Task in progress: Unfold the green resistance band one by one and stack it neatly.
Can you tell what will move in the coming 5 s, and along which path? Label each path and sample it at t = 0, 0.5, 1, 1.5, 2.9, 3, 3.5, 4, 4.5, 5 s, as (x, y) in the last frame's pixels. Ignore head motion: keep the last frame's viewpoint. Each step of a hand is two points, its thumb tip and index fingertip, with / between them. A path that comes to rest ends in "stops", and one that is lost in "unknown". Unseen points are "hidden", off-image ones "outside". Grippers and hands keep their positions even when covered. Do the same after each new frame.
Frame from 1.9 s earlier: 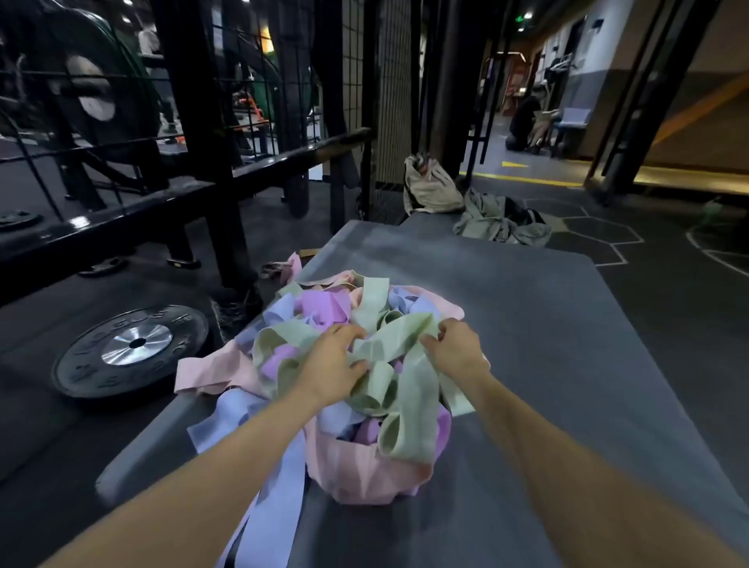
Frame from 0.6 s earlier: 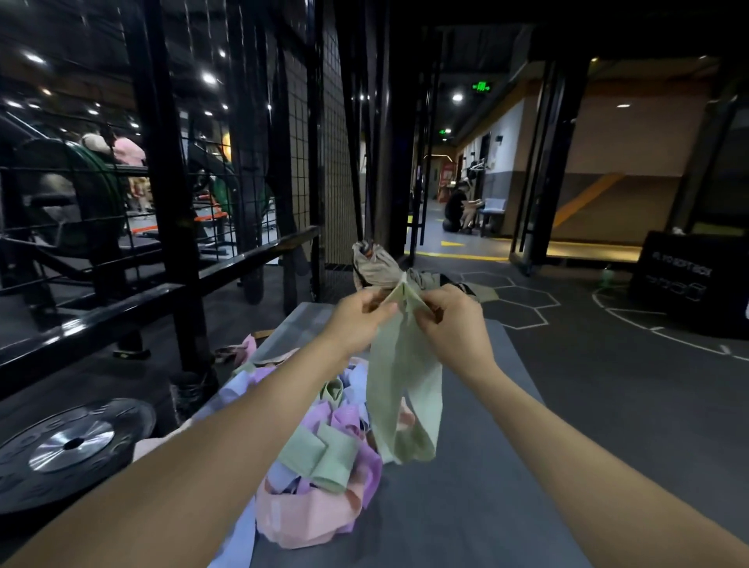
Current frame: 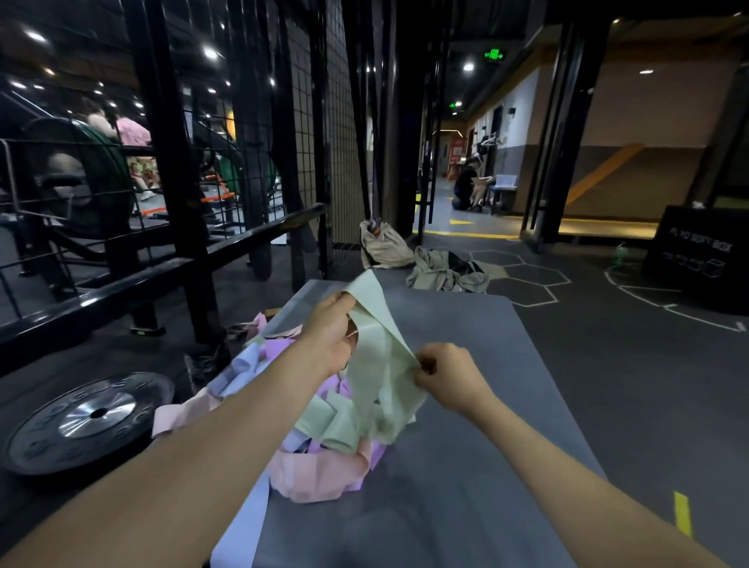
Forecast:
green resistance band: (380, 351) (315, 381) (343, 383) (367, 384) (469, 387) (475, 386) (492, 356) (489, 363) (457, 362) (457, 362)
green resistance band: (398, 410) (398, 410) (398, 410) (398, 410) (398, 410) (398, 410) (398, 410) (398, 410) (398, 410) (391, 371)
left hand: (356, 297)/(363, 293) (294, 302)/(301, 303) (324, 299)/(335, 304) (283, 337)/(287, 333) (369, 365)/(367, 374) (376, 361)/(377, 362) (419, 352)/(415, 351) (421, 373)/(415, 367) (394, 368)/(399, 356) (361, 377)/(362, 355)
right hand: (422, 375)/(423, 378) (437, 451)/(436, 453) (358, 430)/(357, 403) (450, 386)/(457, 387) (542, 394)/(549, 413) (547, 392)/(549, 406) (555, 372)/(554, 378) (545, 380)/(553, 378) (460, 381)/(461, 378) (403, 367)/(399, 365)

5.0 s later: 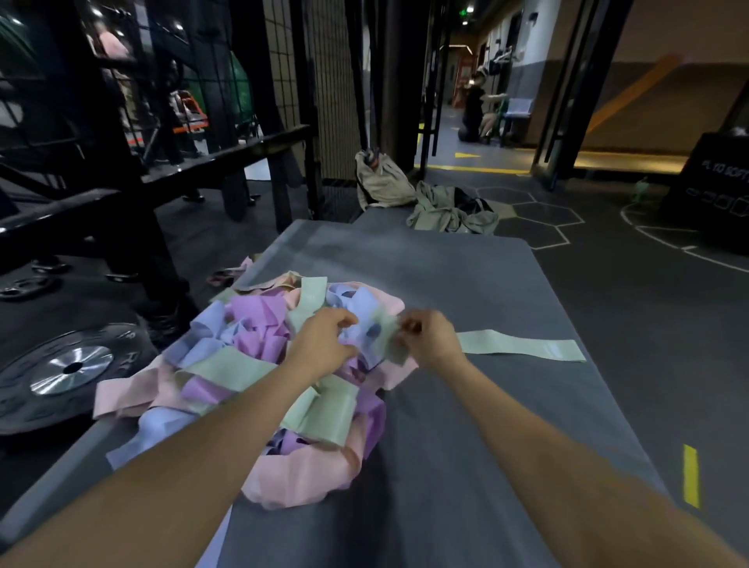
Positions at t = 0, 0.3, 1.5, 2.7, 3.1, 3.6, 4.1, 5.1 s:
green resistance band: (389, 337) (388, 287) (434, 435) (434, 424) (392, 394) (437, 393) (499, 343) (502, 342)
left hand: (350, 347)/(352, 318) (368, 301)/(357, 279) (462, 388)/(443, 359) (408, 308)/(406, 304) (302, 294)/(307, 305) (337, 311)/(340, 313) (398, 303)/(403, 310) (416, 332)/(403, 330)
right hand: (404, 334)/(399, 331) (389, 241)/(391, 242) (462, 358)/(439, 334) (424, 403)/(436, 394) (479, 465)/(501, 466) (526, 427)/(540, 435) (575, 366)/(585, 354) (577, 348)/(581, 353)

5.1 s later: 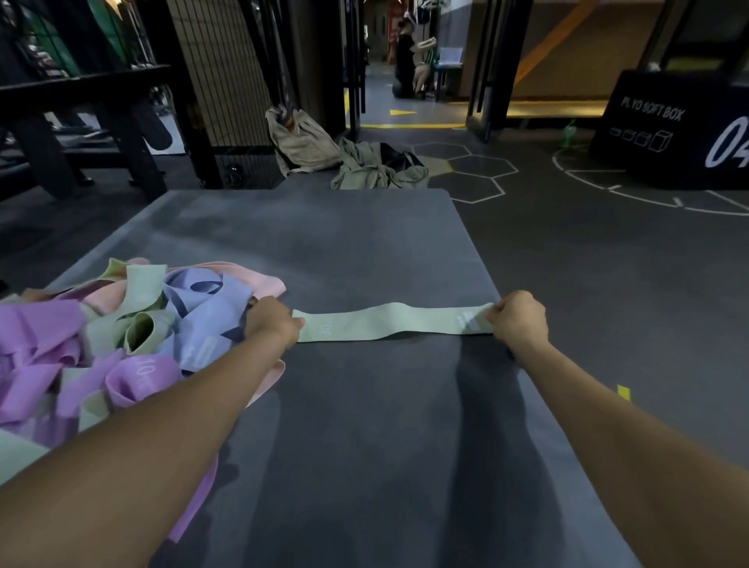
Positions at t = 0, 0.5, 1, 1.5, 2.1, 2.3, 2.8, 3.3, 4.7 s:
green resistance band: (392, 320) (392, 318) (385, 319) (363, 334) stops
green resistance band: (18, 454) (18, 454) (18, 454) (18, 454) (18, 454) (18, 454) (120, 466) (105, 436) (215, 468)
left hand: (299, 317)/(284, 316) (294, 302)/(286, 287) (362, 327)/(373, 304) (352, 337)/(363, 314) (297, 330)/(302, 309) (195, 377)/(212, 346) outside outside (79, 491)/(67, 346)
right hand: (496, 309)/(502, 314) (493, 304)/(505, 294) (397, 325)/(386, 306) (408, 329)/(394, 310) (357, 331)/(350, 305) (274, 377)/(278, 353) (33, 503)/(78, 477) outside (76, 363)/(73, 360)

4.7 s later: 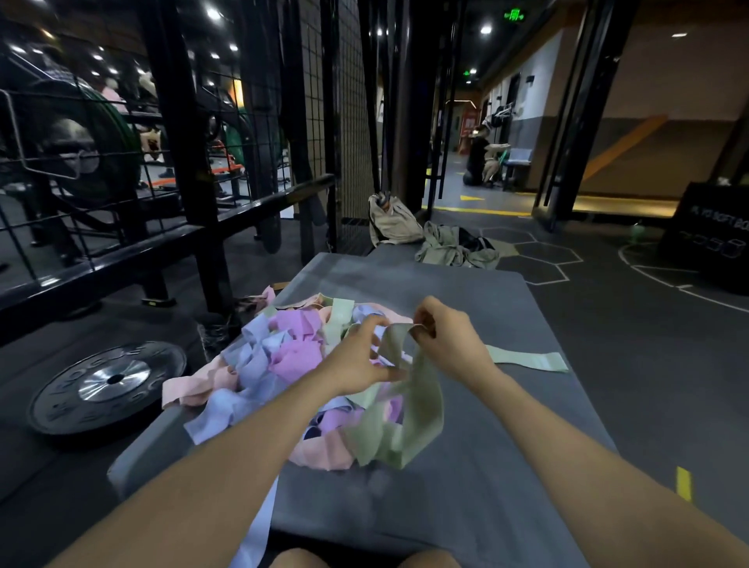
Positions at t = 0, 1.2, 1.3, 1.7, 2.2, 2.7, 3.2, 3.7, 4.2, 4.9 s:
green resistance band: (407, 404) (380, 371) (380, 378) (374, 383) (381, 409) (439, 396) (495, 345) (498, 350) (495, 349) (482, 347)
left hand: (406, 372)/(390, 324) (306, 336)/(309, 339) (310, 340)/(314, 345) (307, 351)/(312, 346) (315, 358)/(325, 362) (372, 326)/(366, 349) (423, 330)/(414, 324) (422, 340)/(430, 340) (426, 341)/(420, 333) (420, 344)/(418, 340)
right hand: (416, 326)/(418, 325) (475, 380)/(470, 374) (478, 380)/(472, 377) (459, 385)/(460, 385) (469, 397)/(460, 389) (508, 375)/(511, 361) (568, 357)/(565, 351) (563, 356)/(563, 353) (553, 352)/(562, 341) (477, 358)/(477, 342)

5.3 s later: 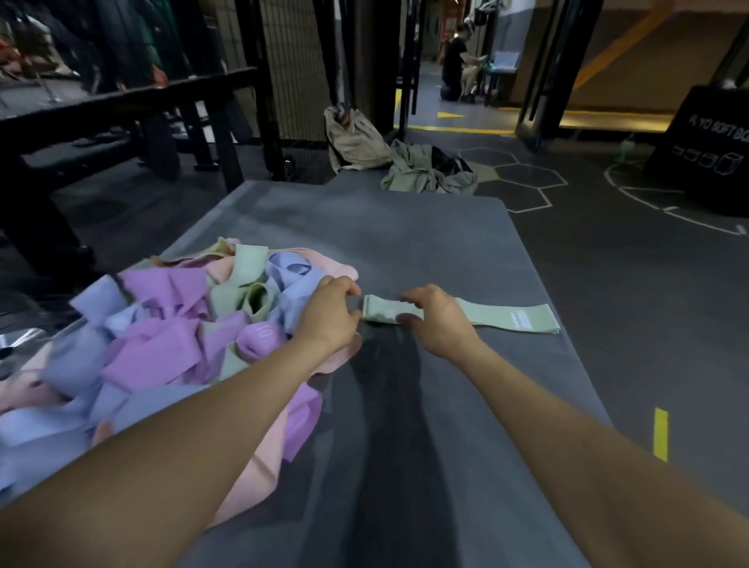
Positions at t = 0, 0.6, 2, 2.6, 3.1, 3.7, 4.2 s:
green resistance band: (241, 275) (241, 275) (263, 248) (272, 336) (311, 351) (313, 267) (290, 307)
left hand: (353, 307)/(356, 290) (179, 327)/(190, 308) (163, 222)/(135, 221) (181, 281)/(175, 291) (252, 256)/(256, 250) (159, 74)/(169, 68) (82, 192)/(105, 180)
right hand: (399, 314)/(400, 295) (253, 307)/(261, 276) (348, 183)/(342, 186) (325, 300)/(339, 327) (339, 225)/(334, 247) (242, 310)/(240, 282) (353, 427)/(375, 408)

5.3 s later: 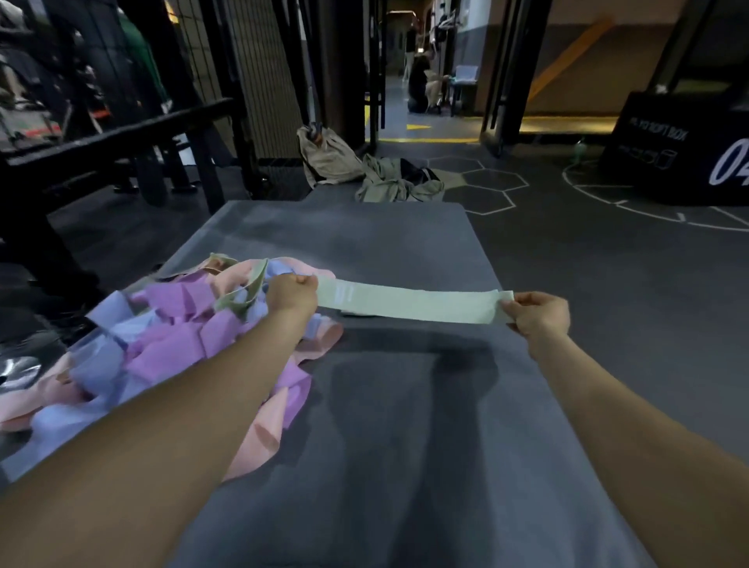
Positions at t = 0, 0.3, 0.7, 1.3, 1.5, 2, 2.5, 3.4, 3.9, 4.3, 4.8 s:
green resistance band: (410, 303) (431, 288) (427, 292) (415, 291) (426, 289) (427, 290) (406, 293) (350, 306) stops
green resistance band: (243, 293) (243, 293) (243, 293) (243, 293) (243, 293) (243, 293) (243, 293) (243, 293) (230, 267) (248, 234) (352, 274)
left hand: (308, 276)/(308, 287) (343, 270)/(340, 280) (345, 284)/(342, 291) (342, 300)/(339, 287) (352, 318)/(344, 276) (363, 321)/(362, 280) (369, 313)/(375, 295) (195, 327)/(208, 308) (217, 286)/(210, 273) (207, 256)/(202, 263) (296, 334)/(298, 297)
right hand: (499, 302)/(505, 301) (504, 288)/(510, 287) (500, 291)/(502, 289) (410, 302)/(411, 280) (383, 320)/(379, 286) (389, 314)/(384, 284) (411, 314)/(414, 291) (269, 323)/(260, 305) (211, 242)/(223, 255) (259, 164)/(270, 178) (417, 218)/(433, 244)

